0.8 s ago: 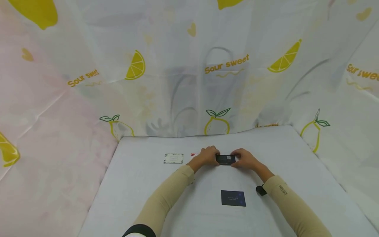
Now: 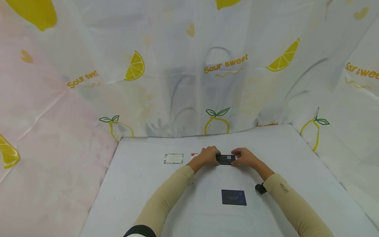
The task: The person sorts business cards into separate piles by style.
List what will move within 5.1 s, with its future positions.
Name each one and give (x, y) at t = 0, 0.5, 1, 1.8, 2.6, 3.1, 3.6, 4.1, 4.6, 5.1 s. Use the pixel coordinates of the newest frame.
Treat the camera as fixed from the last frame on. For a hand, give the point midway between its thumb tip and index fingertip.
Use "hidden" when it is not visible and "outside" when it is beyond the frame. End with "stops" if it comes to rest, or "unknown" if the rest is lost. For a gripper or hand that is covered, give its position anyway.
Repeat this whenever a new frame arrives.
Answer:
navy blue business card: (234, 197) (234, 197) (234, 197) (234, 197) (234, 197) (234, 197) (234, 197) (233, 197) (234, 197) (231, 186)
left hand: (217, 161) (217, 160) (215, 161) (216, 158) (222, 175) (225, 192) (225, 199) (224, 199) (224, 200) (223, 189)
right hand: (229, 159) (228, 160) (228, 161) (230, 159) (234, 171) (235, 184) (235, 193) (234, 199) (235, 197) (233, 184)

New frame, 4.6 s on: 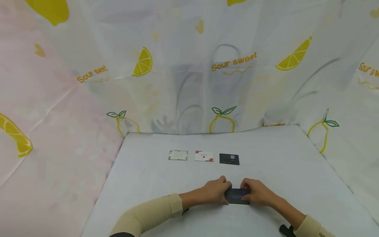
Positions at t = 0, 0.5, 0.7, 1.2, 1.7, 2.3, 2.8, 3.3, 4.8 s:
navy blue business card: (237, 196) (235, 185) (234, 179) (230, 170) (229, 168) (229, 159) stops
left hand: (227, 198) (227, 187) (225, 181) (222, 172) (222, 169) (221, 160) (221, 156) (221, 158) (221, 160)
right hand: (239, 196) (237, 182) (237, 177) (233, 173) (232, 171) (231, 162) (231, 157) (231, 159) (233, 160)

